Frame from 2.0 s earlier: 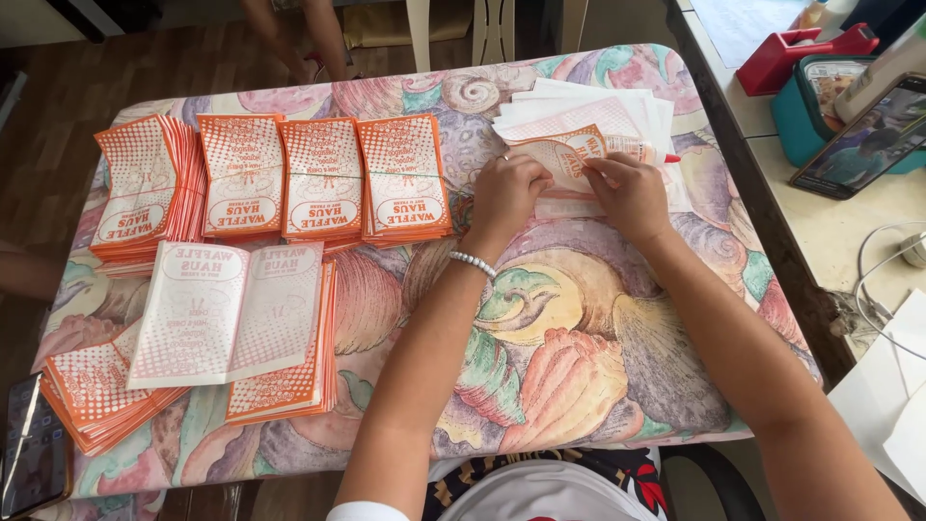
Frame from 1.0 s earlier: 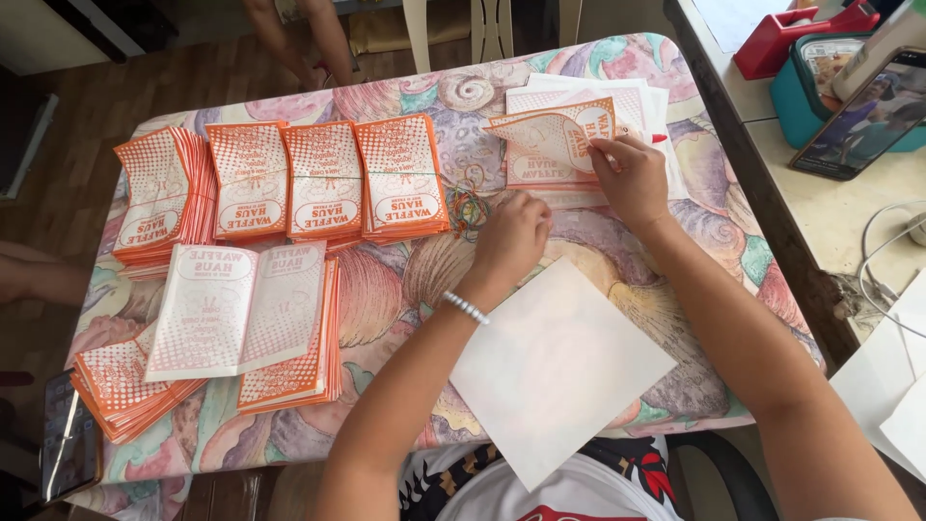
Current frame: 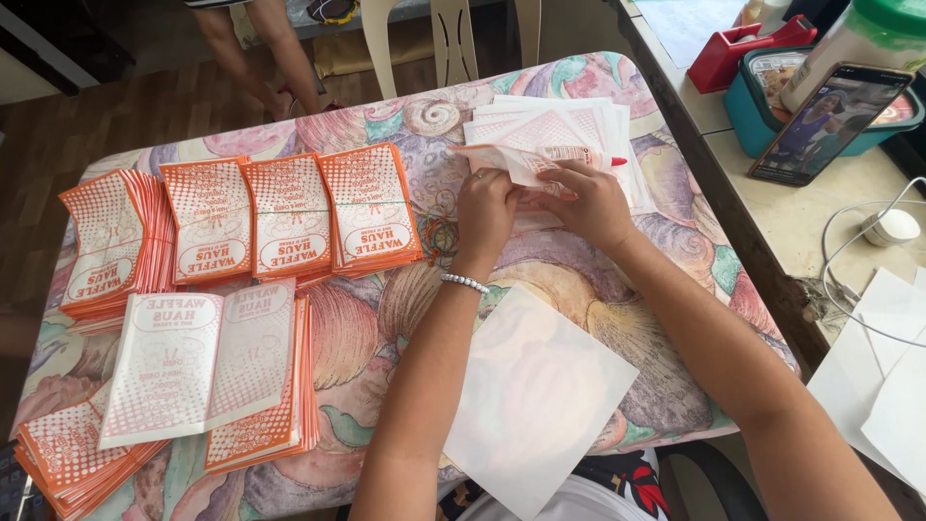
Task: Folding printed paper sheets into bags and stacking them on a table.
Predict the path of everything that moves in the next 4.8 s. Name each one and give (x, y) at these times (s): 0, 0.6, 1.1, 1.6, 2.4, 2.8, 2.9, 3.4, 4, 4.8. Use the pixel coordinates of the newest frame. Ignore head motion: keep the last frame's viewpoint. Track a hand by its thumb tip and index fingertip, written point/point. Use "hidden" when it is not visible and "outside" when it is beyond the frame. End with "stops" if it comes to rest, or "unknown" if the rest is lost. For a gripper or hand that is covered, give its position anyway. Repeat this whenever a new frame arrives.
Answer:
blank white paper sheet: (532, 397) (532, 397) (532, 397) (532, 397) outside outside outside outside outside hidden
bunch of orange-printed Waffle Haus sheets: (532, 171) (516, 189) (531, 214) (429, 200) (449, 274) (491, 274) (488, 279) (485, 286) (471, 264) (474, 260)
small glue bottle with red cap: (579, 156) (567, 188) (582, 182) (589, 165) stops
left hand: (524, 191)/(517, 191) (445, 147)/(437, 189) (494, 182)/(475, 172) (401, 177)/(394, 166) (447, 220)/(450, 203) (454, 227)/(452, 212) (450, 232)/(450, 214) (434, 282)/(427, 277) (401, 277)/(398, 280) (381, 286)/(376, 258)
right hand: (538, 197)/(539, 178) (539, 238)/(537, 230) (569, 196)/(573, 158) (514, 344)/(527, 259) outside outside outside (620, 344)/(696, 199) (501, 259)/(521, 215) (519, 262)/(544, 209)

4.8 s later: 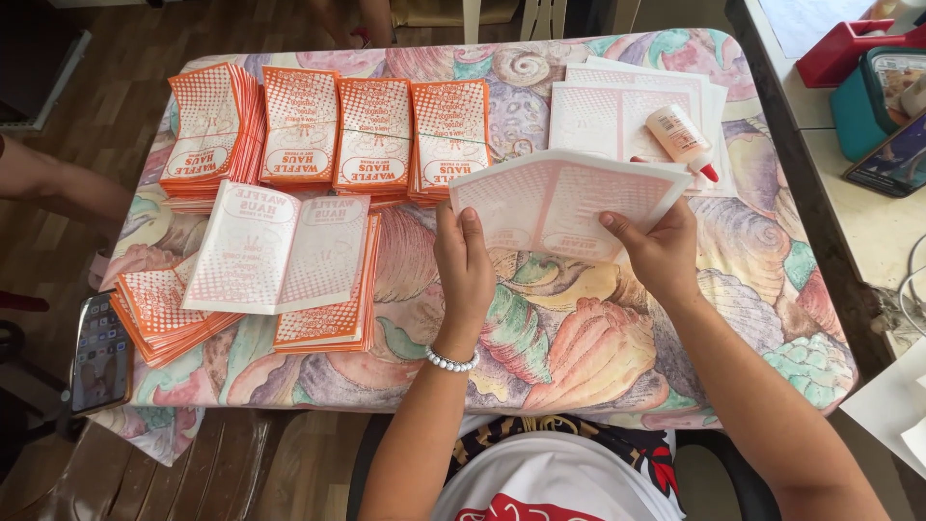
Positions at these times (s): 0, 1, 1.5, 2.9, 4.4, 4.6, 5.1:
bunch of orange-printed Waffle Haus sheets: (557, 205) (553, 205) (554, 204) (546, 224) (531, 240) (567, 314) (568, 314)
left hand: (464, 214)/(462, 187) (460, 218)/(460, 190) (458, 219)/(462, 195) (451, 235)/(468, 231) (458, 252)/(472, 263) (473, 308)/(483, 327) (484, 262)/(492, 258)
right hand: (600, 216)/(637, 168) (613, 209)/(667, 147) (610, 209)/(664, 144) (605, 224)/(639, 163) (531, 205)/(534, 209) (561, 246)/(552, 253) (538, 257)/(532, 247)

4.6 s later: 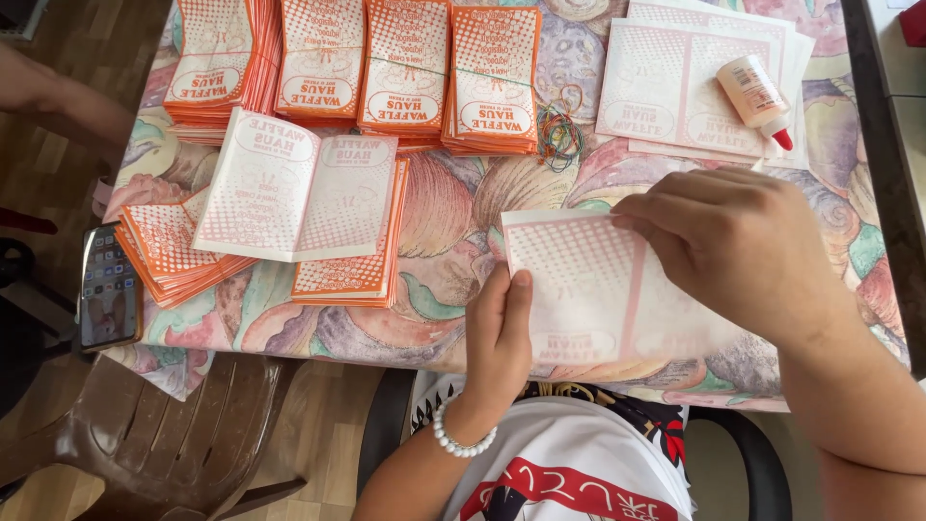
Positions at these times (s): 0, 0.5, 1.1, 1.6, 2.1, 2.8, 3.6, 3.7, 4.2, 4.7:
bunch of orange-printed Waffle Haus sheets: (629, 287) (609, 283) (611, 275) (615, 277) (613, 273) (617, 272) (608, 287) (604, 289) stops
left hand: (520, 272)/(527, 292) (521, 219)/(531, 216) (520, 217)/(528, 221) (525, 225)/(535, 230) (526, 227)/(534, 229) (522, 225)/(526, 226) (554, 260)/(568, 214) (553, 261)/(570, 217) (556, 263)/(578, 217) (561, 255)/(587, 217)
right hand: (633, 209)/(620, 216) (582, 218)/(575, 207) (607, 204)/(601, 211) (607, 216)/(613, 230) (596, 222)/(591, 216) (585, 225)/(591, 219) (610, 221)/(619, 229) (611, 226)/(617, 233) (614, 231)/(617, 238) (642, 230)/(649, 233)

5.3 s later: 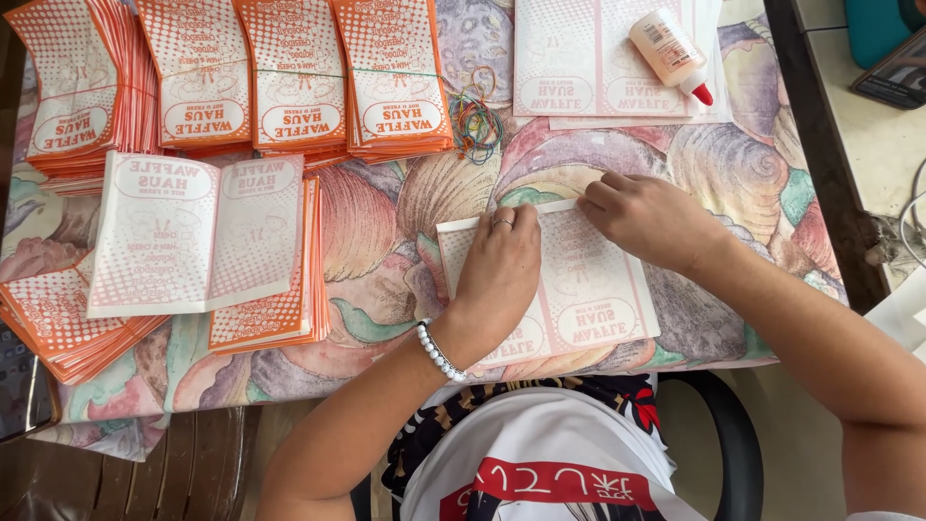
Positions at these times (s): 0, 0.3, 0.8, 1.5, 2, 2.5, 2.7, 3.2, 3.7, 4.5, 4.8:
bunch of orange-printed Waffle Haus sheets: (546, 282) (544, 282) (545, 281) (545, 280) (546, 282) (575, 287) (574, 288) (562, 282) (510, 185) (509, 252) (517, 325)
left hand: (520, 248)/(527, 219) (522, 253)/(543, 207) (529, 245)/(550, 204) (533, 243)/(554, 203) (547, 219)/(553, 213) (540, 217)/(537, 203) (534, 233)/(529, 211) (506, 251)/(505, 240) (396, 222)/(403, 201) (416, 266)/(430, 278) (444, 300)/(448, 341)
right hand: (596, 209)/(605, 215) (600, 206)/(607, 215) (609, 205)/(607, 205) (613, 204)/(580, 203) (657, 196)/(619, 182) (599, 189)/(593, 169) (597, 202)/(594, 165) (545, 193)/(544, 149) (534, 203)/(570, 110) (543, 193)/(645, 89) (418, 245)/(410, 222)

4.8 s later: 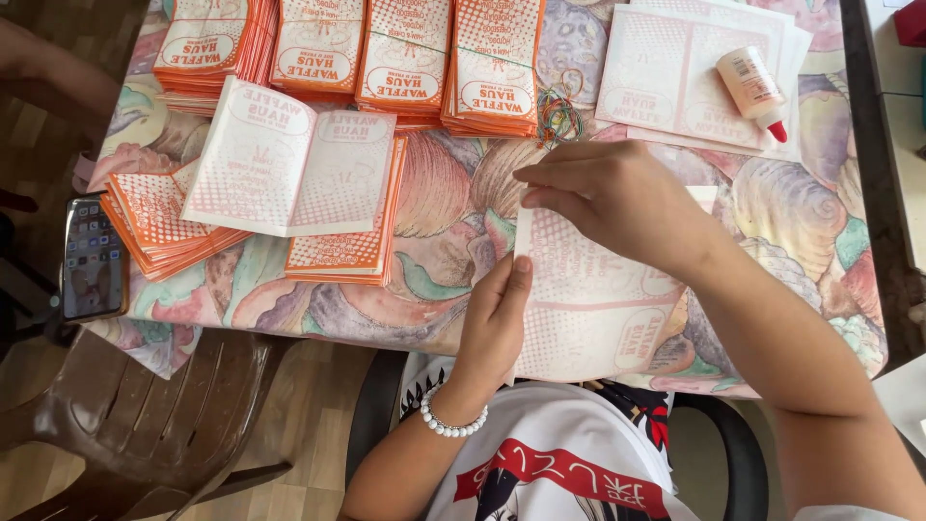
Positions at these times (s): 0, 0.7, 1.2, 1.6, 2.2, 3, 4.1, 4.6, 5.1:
bunch of orange-printed Waffle Haus sheets: (596, 289) (557, 287) stops
left hand: (524, 259)/(518, 299) (480, 244)/(472, 217) (479, 246)/(472, 216) (481, 244)/(471, 213) (481, 245)/(470, 221) (475, 247)/(467, 214) (500, 243)/(501, 200) (515, 238)/(509, 208) (531, 246)/(527, 202)
right hand: (526, 197)/(520, 176) (470, 202)/(473, 198) (479, 206)/(482, 199) (479, 204)/(484, 203) (484, 214)/(481, 216) (501, 215)/(511, 221) (537, 212)/(542, 215) (571, 205)/(574, 211) (585, 211)/(590, 213)

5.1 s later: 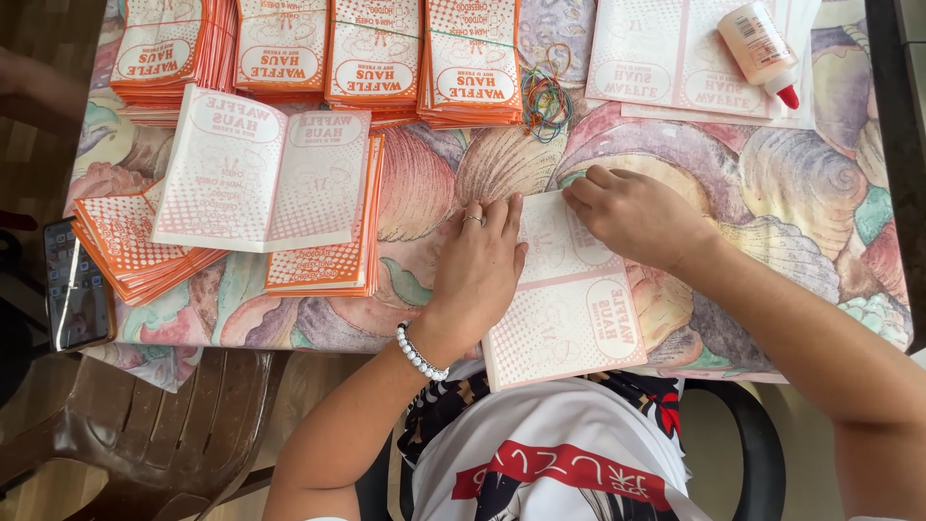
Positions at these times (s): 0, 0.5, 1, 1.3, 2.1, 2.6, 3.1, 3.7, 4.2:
bunch of orange-printed Waffle Haus sheets: (554, 285) (557, 283) (556, 285) (554, 285) (553, 284) (554, 286) (557, 286) (622, 249) (639, 242)
left hand: (523, 244)/(516, 198) (522, 245)/(521, 196) (522, 247)/(530, 193) (521, 246)/(532, 197) (520, 246)/(531, 198) (525, 247)/(535, 197) (534, 234)/(520, 198) (514, 253)/(491, 191) (534, 255)/(548, 260)
right hand: (579, 203)/(585, 204) (585, 200)/(582, 198) (587, 203)/(591, 206) (588, 202)/(598, 213) (619, 197)/(598, 195) (613, 204)/(569, 194) (659, 231)/(646, 169) (679, 238)/(722, 167) (691, 228)/(771, 135)

